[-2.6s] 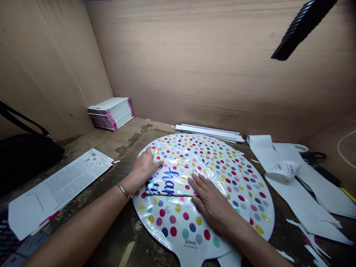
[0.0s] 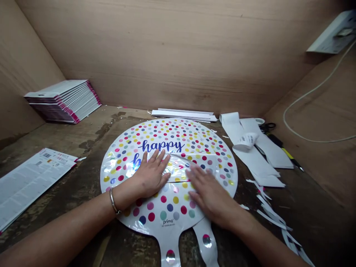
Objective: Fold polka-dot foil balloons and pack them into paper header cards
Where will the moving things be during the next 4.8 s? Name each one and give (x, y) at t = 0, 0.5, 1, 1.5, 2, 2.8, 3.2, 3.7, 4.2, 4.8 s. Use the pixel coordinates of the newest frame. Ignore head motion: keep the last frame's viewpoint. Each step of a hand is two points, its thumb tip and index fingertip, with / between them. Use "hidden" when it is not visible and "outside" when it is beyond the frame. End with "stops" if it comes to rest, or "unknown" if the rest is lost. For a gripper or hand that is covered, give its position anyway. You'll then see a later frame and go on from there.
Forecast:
polka-dot birthday foil balloon: (177, 169) (185, 173) (175, 186) (169, 168) (171, 168) (175, 164) (179, 184) (190, 179) (207, 168) (217, 171)
white printed paper header card: (31, 182) (31, 182) (31, 182) (31, 182) (31, 182) (31, 182) (31, 182) outside (95, 210) (159, 192)
left hand: (170, 173)/(171, 156) (168, 176)/(172, 158) (160, 188)/(168, 186) (157, 185)/(158, 187) (158, 174)/(158, 171) (173, 179)/(176, 171) (165, 180)/(171, 177) (46, 193)/(33, 183) (126, 180)/(132, 174) (147, 208)/(171, 169)
right hand: (194, 188)/(191, 171) (180, 162)/(181, 154) (195, 187)/(183, 169) (189, 181)/(183, 186) (186, 172)/(189, 172) (186, 178)/(179, 160) (190, 183)/(174, 171) (191, 184)/(194, 166) (207, 174)/(210, 163) (218, 171)/(218, 162)

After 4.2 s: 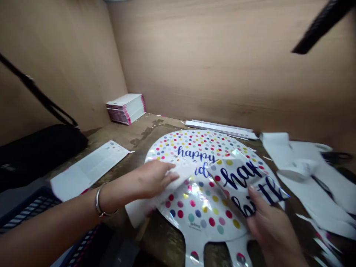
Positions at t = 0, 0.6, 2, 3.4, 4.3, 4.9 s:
polka-dot birthday foil balloon: (248, 185) (261, 191) (248, 208) hidden hidden hidden
white printed paper header card: (161, 187) (200, 192) (204, 185) stops
left hand: (174, 174)/(174, 172) (182, 206)/(206, 177) (200, 212)/(211, 171) (194, 204)/(198, 192) (190, 206)/(196, 193) unknown
right hand: (248, 190)/(250, 181) (262, 191)/(261, 182) (257, 204)/(251, 198) (211, 208)/(211, 212) (201, 205)/(198, 208) (201, 205)/(195, 205)

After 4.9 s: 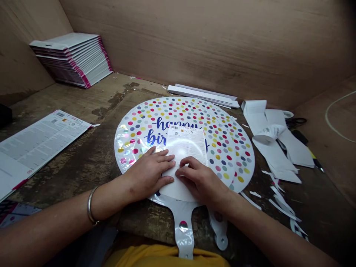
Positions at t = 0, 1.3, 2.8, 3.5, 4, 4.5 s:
white printed paper header card: (185, 158) (187, 157) (183, 152) (187, 146) (197, 151) (193, 152)
right hand: (183, 178)/(176, 178) (253, 202)/(251, 194) (189, 170)/(203, 155) (203, 167)/(213, 149) (227, 182)/(214, 168) (224, 184)/(228, 168)

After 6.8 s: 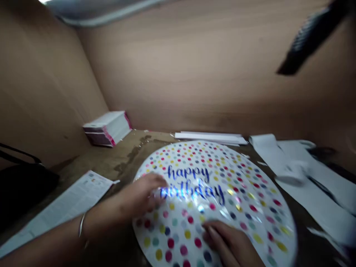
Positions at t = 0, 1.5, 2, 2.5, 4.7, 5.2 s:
polka-dot birthday foil balloon: (192, 197) (196, 203) (199, 201) (192, 189) (227, 202) (214, 199)
left hand: (161, 196)/(167, 184) (193, 266)/(196, 260) (190, 205)/(192, 222) (192, 259)/(198, 243) (157, 207)/(165, 193) (157, 211)/(167, 202)
right hand: (208, 229)/(199, 229) outside/(230, 255) outside (215, 207)/(204, 209) (242, 256)/(223, 233) (291, 259)/(257, 230)

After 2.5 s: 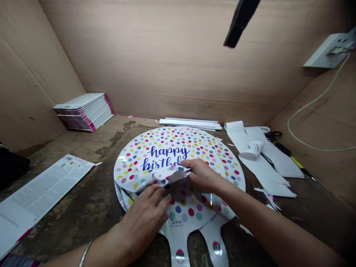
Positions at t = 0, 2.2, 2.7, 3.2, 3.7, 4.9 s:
polka-dot birthday foil balloon: (170, 162) (195, 169) (187, 170) (184, 175) (183, 156) (185, 160)
left hand: (167, 212)/(172, 202) (138, 180)/(146, 168) (138, 184)/(148, 176) (137, 183)/(146, 180) (146, 157)/(142, 161) (153, 165)/(152, 154)
right hand: (188, 175)/(179, 177) (203, 204)/(191, 192) (238, 205)/(218, 190) (231, 197)/(218, 187) (225, 162)/(226, 170) (225, 168)/(229, 175)

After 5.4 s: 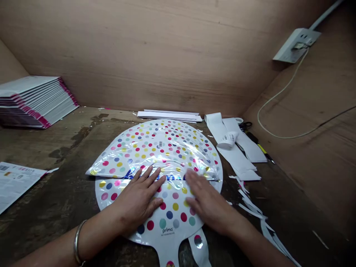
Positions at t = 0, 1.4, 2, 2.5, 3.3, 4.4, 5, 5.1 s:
polka-dot birthday foil balloon: (156, 154) (170, 181) (153, 199) (156, 181) (153, 164) (156, 165) (146, 164) (147, 164)
left hand: (161, 200)/(166, 178) (154, 186)/(164, 183) (124, 209)/(137, 204) (119, 176)/(122, 179) (122, 183)/(130, 180) (156, 180)/(152, 159) (122, 167)/(119, 152) (128, 164)/(122, 147)
right hand: (187, 200)/(185, 176) (187, 266)/(167, 203) (195, 197)/(181, 179) (187, 169)/(184, 173) (183, 161)/(186, 166) (173, 190)/(176, 169) unknown

